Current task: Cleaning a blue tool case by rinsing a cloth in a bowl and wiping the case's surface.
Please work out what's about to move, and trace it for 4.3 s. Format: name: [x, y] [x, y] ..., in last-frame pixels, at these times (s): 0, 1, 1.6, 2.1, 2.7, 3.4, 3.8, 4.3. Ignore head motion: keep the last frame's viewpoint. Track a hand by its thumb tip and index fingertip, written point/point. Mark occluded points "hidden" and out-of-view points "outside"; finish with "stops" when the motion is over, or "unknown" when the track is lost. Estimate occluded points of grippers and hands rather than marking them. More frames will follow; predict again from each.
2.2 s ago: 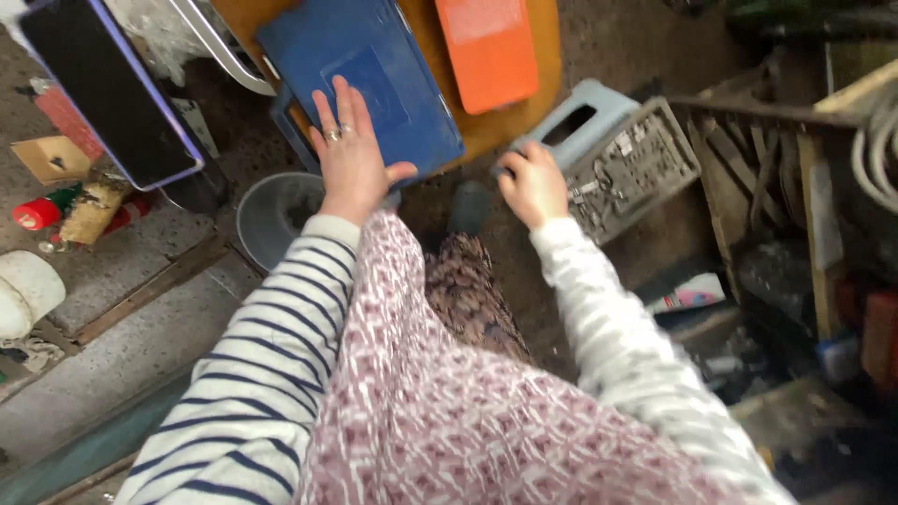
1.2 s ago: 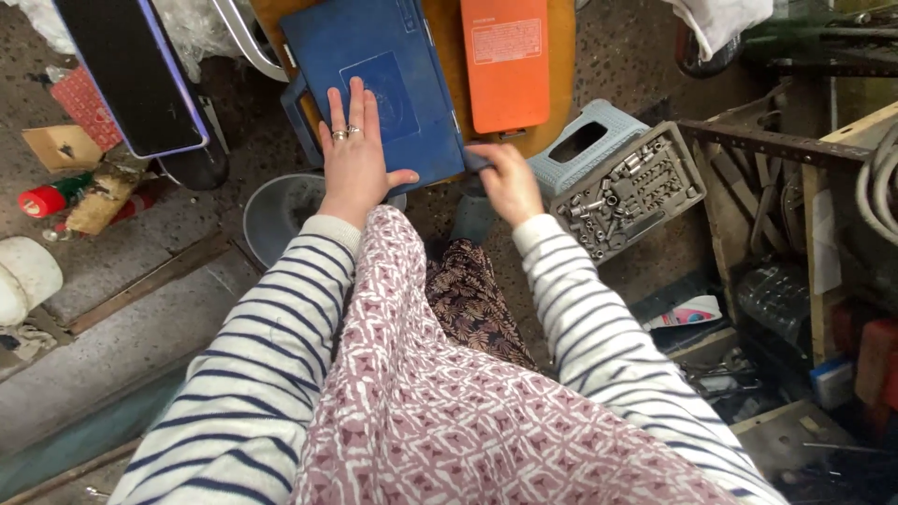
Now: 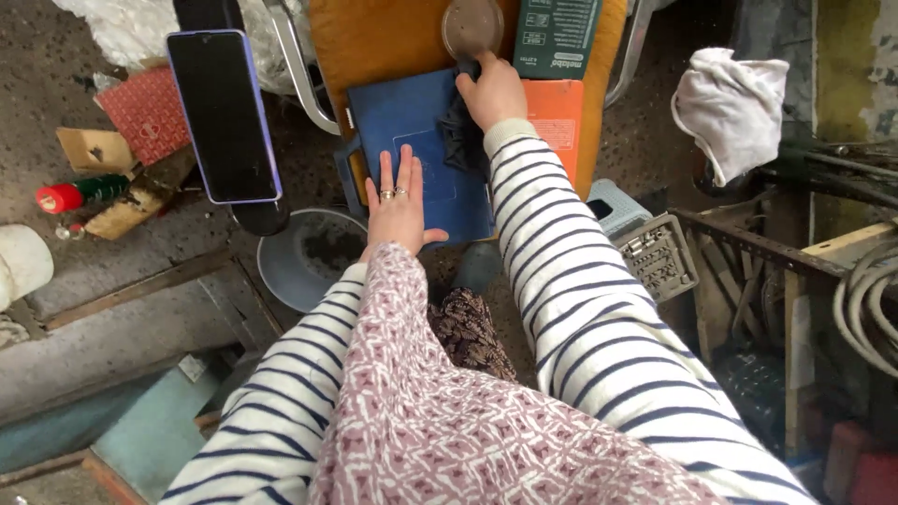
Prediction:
blue plastic tool case: [421, 157] [413, 163] [423, 180] [427, 157] [433, 161] [429, 172] [415, 194] [420, 195]
grey cleaning cloth: [460, 123] [378, 111] [380, 158] [381, 200] [378, 203] [439, 309] [442, 298] [431, 220]
left hand: [446, 238]/[414, 159] [452, 236]/[413, 161] [366, 205]/[368, 205] [378, 206]/[375, 204] [382, 207]/[379, 211] [382, 206]/[379, 198] [420, 251]/[400, 226] [454, 263]/[438, 231]
right hand: [465, 75]/[476, 56] [369, 79]/[384, 76] [333, 148]/[321, 135] [397, 226]/[389, 228] [387, 241]/[385, 244] [446, 301]/[428, 288] [461, 287]/[444, 263] [430, 191]/[418, 165]

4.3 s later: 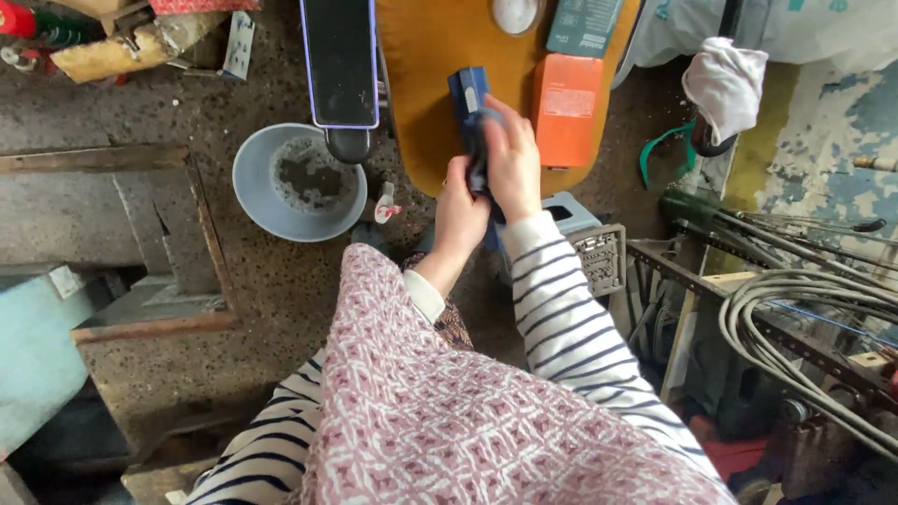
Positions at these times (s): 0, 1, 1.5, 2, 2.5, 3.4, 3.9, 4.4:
blue plastic tool case: [473, 126] [447, 163] [440, 157] [439, 152] [439, 160] [442, 157] [456, 149] [433, 148]
grey cleaning cloth: [481, 147] [467, 232] [513, 208] [411, 174] [403, 192] [417, 181] [428, 114] [507, 117]
left hand: [483, 193]/[476, 162] [403, 177]/[377, 174] [388, 174]/[370, 171] [366, 169]/[346, 171] [361, 148]/[365, 161] [367, 157]/[362, 173] [367, 161]/[362, 178] [385, 163]/[342, 158]
right hand: [490, 122]/[488, 97] [504, 204]/[492, 211] [503, 193]/[527, 191] [359, 188]/[349, 167] [384, 225]/[364, 197] [387, 215]/[389, 177] [419, 157]/[406, 136] [513, 119]/[518, 99]

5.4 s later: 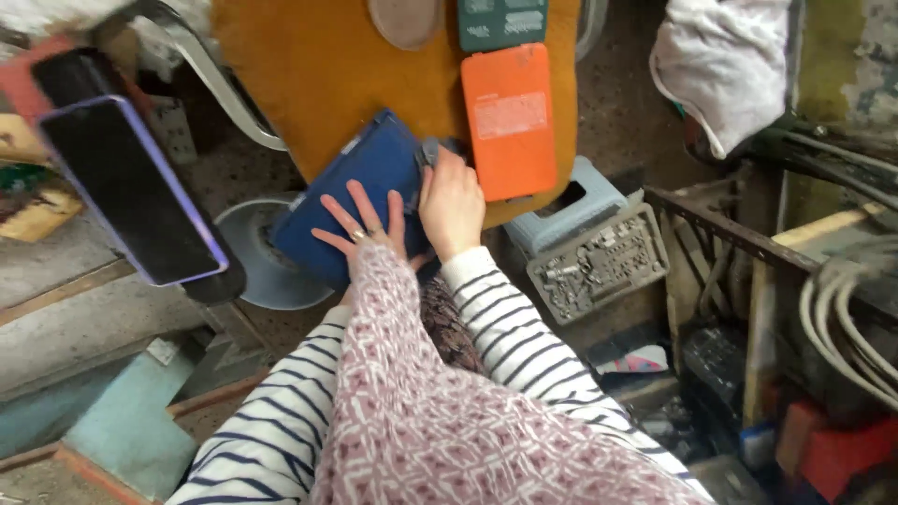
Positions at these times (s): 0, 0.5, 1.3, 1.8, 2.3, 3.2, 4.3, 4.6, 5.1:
blue plastic tool case: [358, 196] [374, 205] [389, 220] [386, 221] [409, 234] [425, 243] stops
grey cleaning cloth: [431, 154] [441, 167] [465, 235] [445, 255] [466, 267] [472, 292] [475, 291] [476, 290] [452, 300]
left hand: [417, 259]/[393, 188] [422, 263]/[400, 195] [367, 294]/[415, 218] [357, 299]/[412, 219] [398, 301]/[433, 219] [425, 307]/[446, 219] [430, 306]/[448, 223] [432, 305]/[448, 221] [426, 299]/[445, 220]
right hand: [429, 169]/[439, 153] [437, 186]/[451, 158] [473, 236]/[480, 221] [465, 270]/[450, 248] [472, 280]/[469, 265] [476, 304]/[474, 291] [477, 301]/[476, 289] [470, 308]/[470, 293] [446, 306]/[451, 297]

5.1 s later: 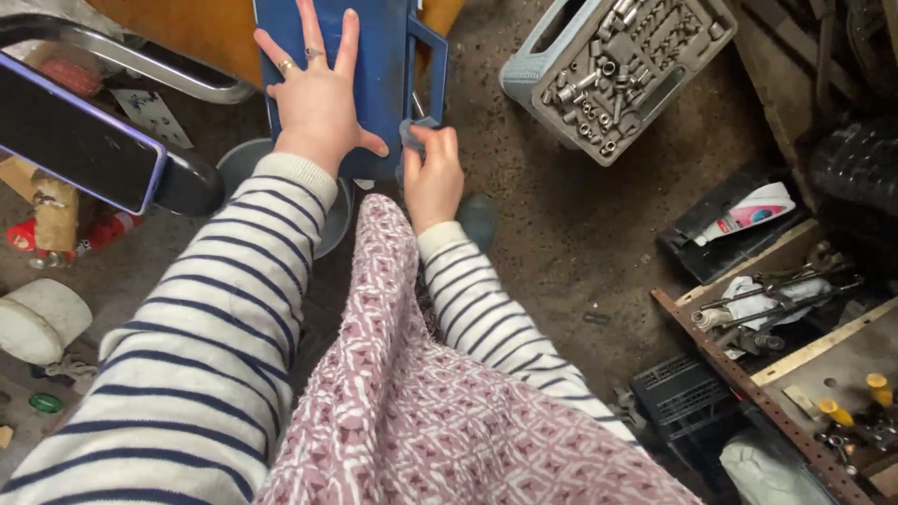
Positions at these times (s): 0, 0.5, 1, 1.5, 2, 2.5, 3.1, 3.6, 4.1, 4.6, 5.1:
grey cleaning cloth: [415, 135] [425, 124] [439, 110] [437, 17] [434, 39] [415, 40] [419, 24] [424, 47] [418, 136] [462, 185] [393, 270]
left hand: [384, 144]/[347, 10] [396, 144]/[349, 10] [402, 142]/[351, 12] [396, 152]/[353, 11] [371, 155]/[341, 13] [364, 157]/[341, 18] [371, 151]/[342, 11] [381, 155]/[349, 11] [388, 147]/[349, 3] [394, 134]/[357, 77] [344, 267]/[345, 246]
right hand: [410, 145]/[413, 131] [419, 138]/[426, 122] [442, 120]/[444, 108] [454, 42]/[437, 13] [441, 77]/[421, 58] [427, 60]/[409, 46] [430, 50]/[411, 35] [439, 58]/[429, 45] [424, 144]/[423, 124] [504, 162]/[491, 134] [455, 231]/[445, 210]

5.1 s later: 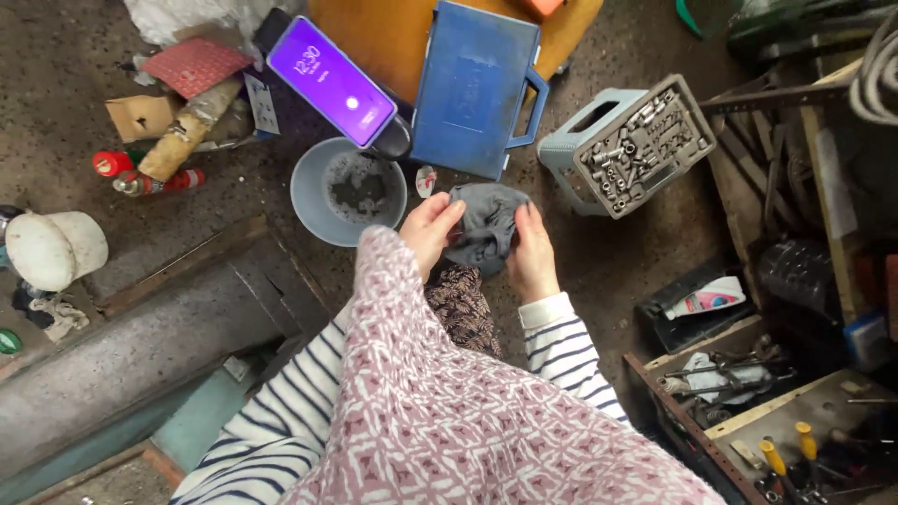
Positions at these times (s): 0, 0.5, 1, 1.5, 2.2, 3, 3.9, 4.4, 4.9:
grey cleaning cloth: [485, 224] [461, 263] [478, 339] [561, 306] [578, 292] [579, 265] [524, 346] [527, 340] [534, 279]
left hand: [466, 205]/[462, 197] [431, 224]/[440, 221] [381, 233]/[380, 207] [337, 146]/[335, 100] [315, 117]/[329, 83] [556, 248]/[559, 238] [502, 281]/[499, 286] [524, 251]/[511, 267] [517, 289]/[530, 271]
right hand: [533, 209]/[525, 196] [498, 241]/[487, 229] [530, 321]/[523, 291] [617, 289]/[603, 275] [629, 275]/[612, 255] [643, 265]/[621, 237] [587, 354]/[599, 326] [539, 371]/[521, 332] [534, 293]/[535, 264]

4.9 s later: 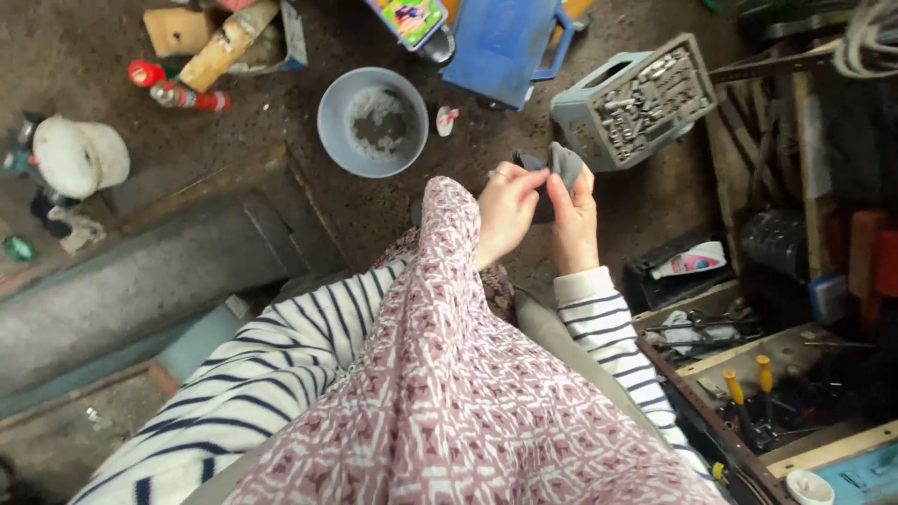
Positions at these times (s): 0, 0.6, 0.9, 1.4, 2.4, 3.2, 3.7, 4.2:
grey cleaning cloth: [551, 174] [545, 116] [545, 96] [529, 101] [534, 79] [519, 106] [532, 61] [558, 47]
left hand: [534, 189]/[546, 174] [497, 104]/[486, 48] [513, 85]/outside [510, 90]/[522, 0] [505, 86]/[522, 4] [512, 90]/[523, 6] stops
right hand: [553, 176]/[556, 154] [531, 137]/[541, 124] [529, 120]/[541, 102] [518, 123]/[525, 110] [535, 73]/[532, 65] [525, 90]/[539, 89] [542, 46]/[540, 43] [547, 69]/[558, 50]

